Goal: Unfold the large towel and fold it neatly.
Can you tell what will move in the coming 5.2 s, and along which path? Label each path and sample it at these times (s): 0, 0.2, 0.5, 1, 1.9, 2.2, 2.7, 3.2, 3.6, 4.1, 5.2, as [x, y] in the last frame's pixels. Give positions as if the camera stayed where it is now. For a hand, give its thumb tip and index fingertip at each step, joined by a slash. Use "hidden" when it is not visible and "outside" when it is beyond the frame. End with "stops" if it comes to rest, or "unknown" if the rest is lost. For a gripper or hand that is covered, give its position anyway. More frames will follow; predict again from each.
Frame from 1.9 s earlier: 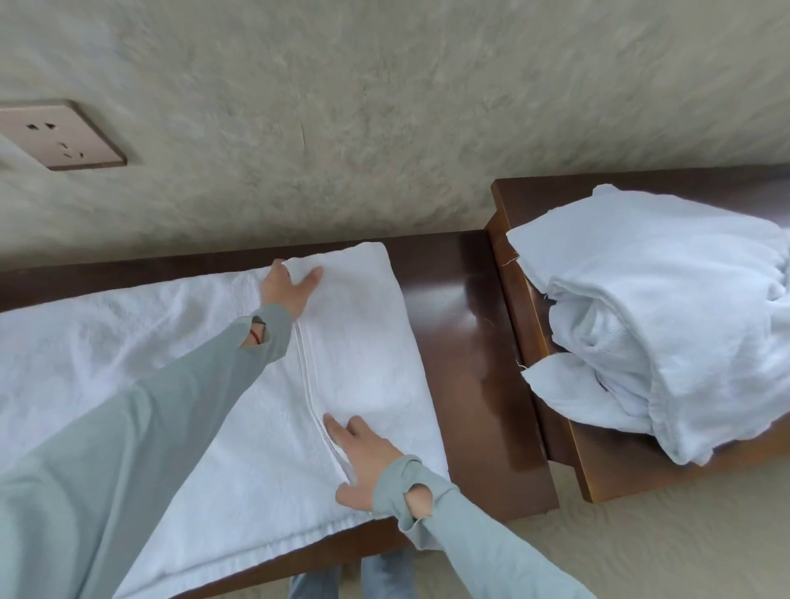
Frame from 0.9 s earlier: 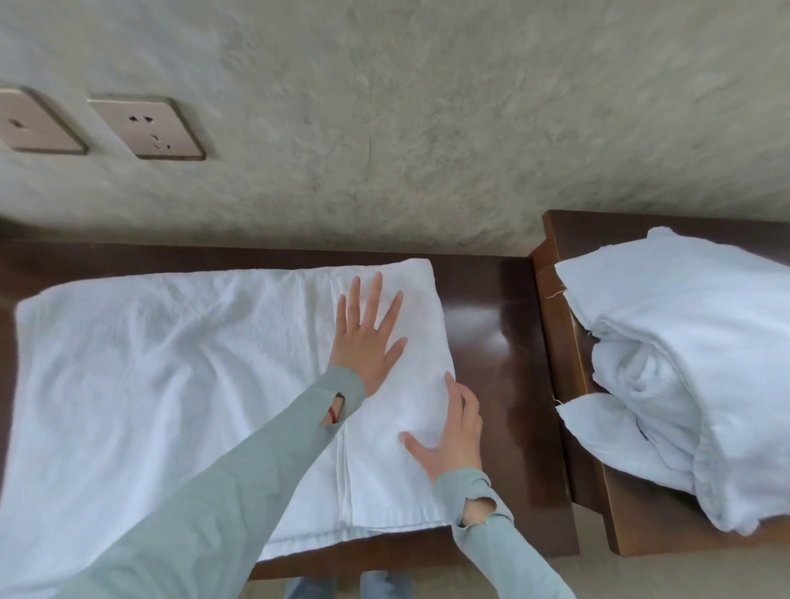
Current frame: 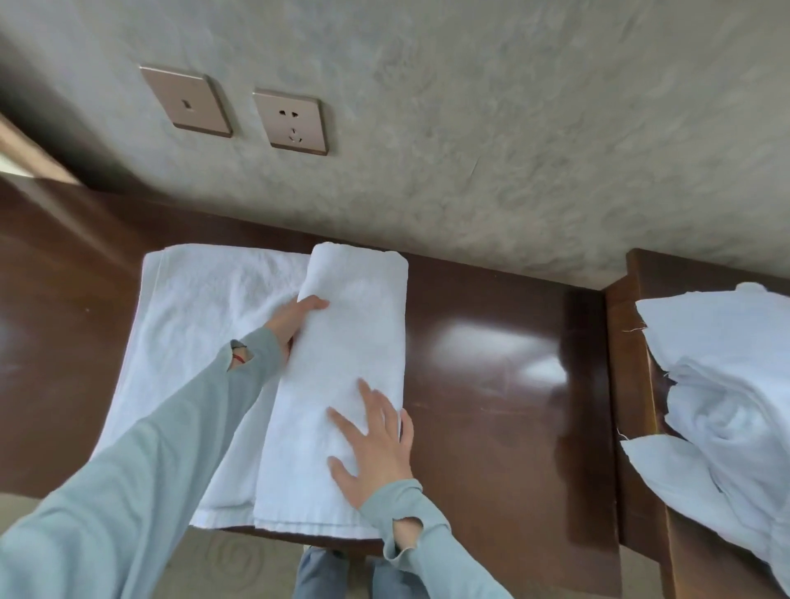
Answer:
thick white bath towel: [272, 389] [272, 392] [280, 389] [292, 393] [247, 396] [255, 391] [252, 391] [265, 406] [313, 359] [320, 364] [264, 357]
left hand: [332, 303]/[332, 308] [325, 305]/[319, 308] [322, 304]/[297, 270] [297, 311]/[304, 310] [144, 307]/[144, 288] [147, 309]/[121, 308] [158, 322]/[142, 355] [191, 373]/[176, 380] [212, 337]/[190, 307] [195, 347]/[157, 335] [62, 287]/[58, 302]
right hand: [328, 457]/[329, 413] [346, 446]/[350, 393] [344, 441]/[369, 376] [295, 369]/[323, 293] [165, 322]/[156, 288] [166, 302]/[155, 268] [144, 279]/[156, 233] [184, 282]/[256, 269] [355, 303]/[394, 330] [378, 336]/[403, 341] [273, 306]/[311, 301]

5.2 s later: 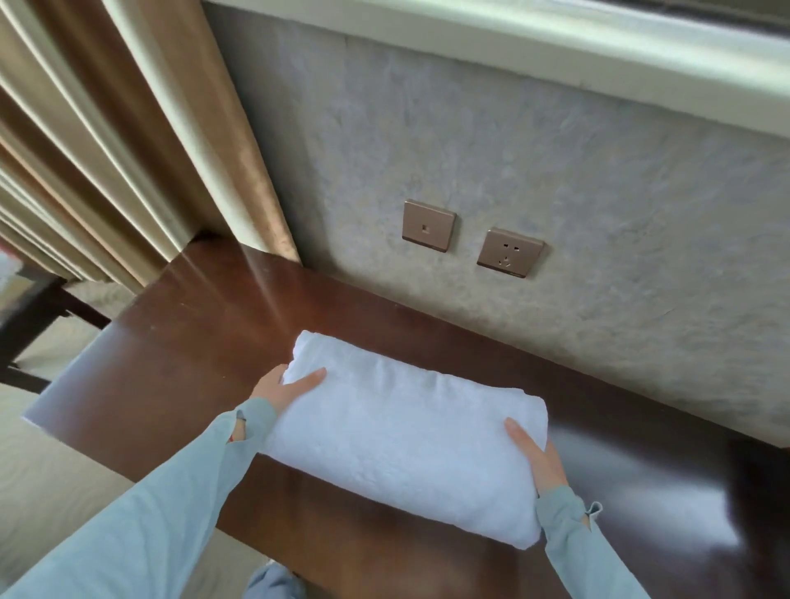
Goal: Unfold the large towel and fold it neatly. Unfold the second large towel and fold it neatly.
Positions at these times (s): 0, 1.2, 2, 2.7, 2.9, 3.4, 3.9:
thick white bath towel: [405, 436] [254, 294] [334, 338] stops
left hand: [324, 363]/[300, 368] [257, 286]/[261, 259] [615, 462]/[596, 468] outside outside outside outside
right hand: [501, 417]/[509, 410] [301, 316]/[322, 291] [755, 594]/[736, 576] outside outside outside unknown

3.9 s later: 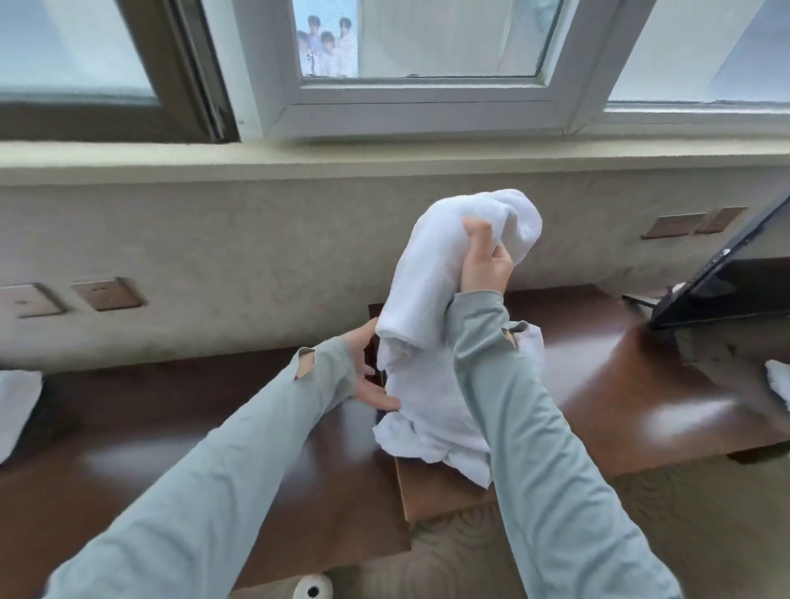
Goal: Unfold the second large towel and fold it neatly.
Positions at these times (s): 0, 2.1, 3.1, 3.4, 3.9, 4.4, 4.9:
white towel with stitched hem: [447, 266] [193, 410] [204, 426] [178, 397] [204, 440] stops
left hand: [413, 336]/[386, 352] [104, 472]/[83, 478] [169, 442]/[162, 454] [90, 411]/[91, 393] [49, 495]/[56, 470] [61, 476]/[70, 452] [91, 451]/[53, 457]
right hand: [462, 217]/[455, 229] [107, 421]/[124, 424] [196, 396]/[214, 391] [202, 314]/[208, 299] [296, 439]/[318, 423] [308, 417]/[313, 414] [205, 435]/[196, 410]

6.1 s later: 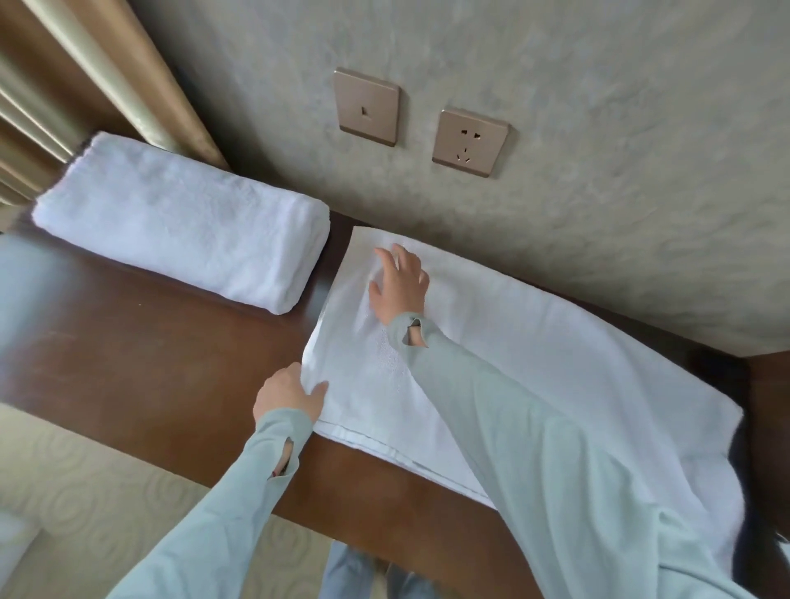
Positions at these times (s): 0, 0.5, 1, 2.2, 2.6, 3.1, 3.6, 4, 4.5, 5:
white towel with stitched hem: [506, 377] [510, 394] [464, 401] [485, 405] [480, 403] [466, 395] [451, 389] stops
left hand: [323, 379]/[303, 383] [377, 373]/[381, 340] [660, 591]/[668, 533] [731, 590]/[723, 554] [693, 532]/[668, 485] [633, 463]/[575, 437] [574, 485]/[548, 445] [566, 498]/[546, 458] [558, 444]/[547, 427] [571, 491]/[538, 417]
right hand: [378, 279]/[378, 250] [412, 327]/[392, 298] [704, 410]/[694, 372] [699, 419]/[735, 402] [707, 424]/[723, 420] [594, 369]/[597, 357] [592, 346]/[598, 345] [602, 356]/[587, 334] [604, 379]/[602, 343] [594, 392]/[603, 359]

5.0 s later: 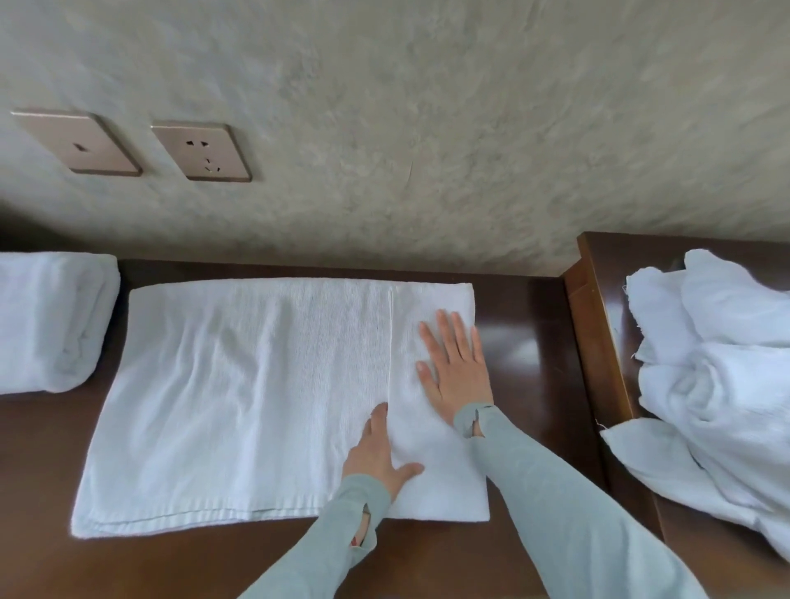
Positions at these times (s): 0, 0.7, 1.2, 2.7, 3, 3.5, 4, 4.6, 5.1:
white towel with stitched hem: [286, 401] [291, 403] [244, 403] [289, 402] [295, 401] [288, 400] [286, 402] [257, 404] [233, 400]
left hand: [422, 455]/[384, 394] [446, 455]/[422, 410] [327, 429]/[321, 430] [417, 406]/[390, 381] [435, 428]/[404, 416] [383, 440]/[376, 420] [385, 441]/[368, 391] [379, 375]/[370, 362] [281, 404]/[268, 400]
right hand: [424, 353]/[430, 318] [447, 374]/[467, 358] [290, 363]/[297, 323] [457, 355]/[480, 324] [469, 331]/[468, 291] [397, 284]/[397, 282] [418, 298]/[429, 263] [357, 331]/[389, 287] [296, 356]/[292, 323]

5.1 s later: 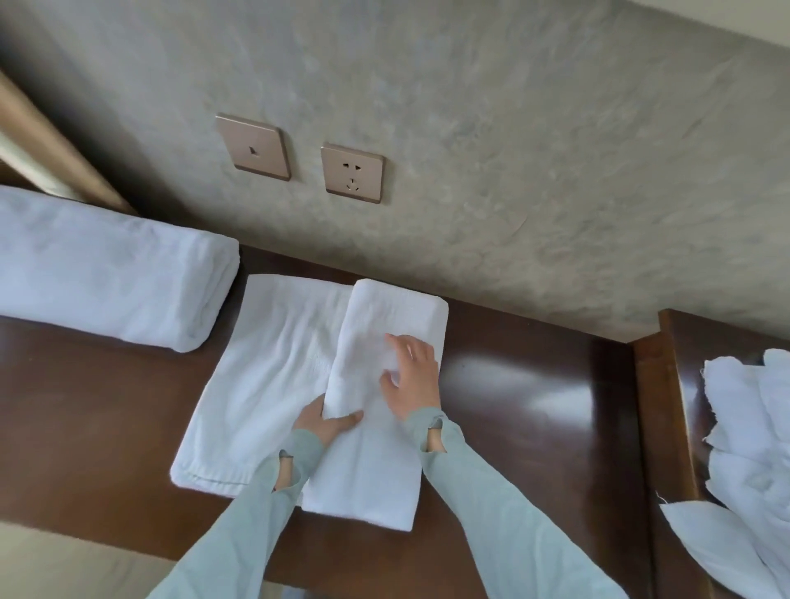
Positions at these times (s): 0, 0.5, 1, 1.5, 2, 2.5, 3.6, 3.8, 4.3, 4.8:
white towel with stitched hem: [327, 395] [327, 396] [325, 396] [338, 394] [336, 392] [307, 389] [278, 377] [275, 375] [272, 376] [258, 395]
left hand: [373, 410]/[353, 402] [380, 430]/[376, 407] [303, 401]/[278, 389] [241, 391]/[220, 387] [249, 295]/[238, 274] [290, 308]/[317, 314] [241, 364]/[219, 376] [231, 389]/[200, 394] [239, 439]/[216, 490] [170, 429]/[162, 449]
right hand: [387, 368]/[386, 337] [404, 376]/[433, 342] [396, 383]/[428, 374] [416, 382]/[433, 372] [402, 356]/[450, 330] [328, 343]/[356, 297] [270, 331]/[269, 298] [278, 294]/[287, 257] [278, 302]/[310, 262] [299, 327]/[343, 303]

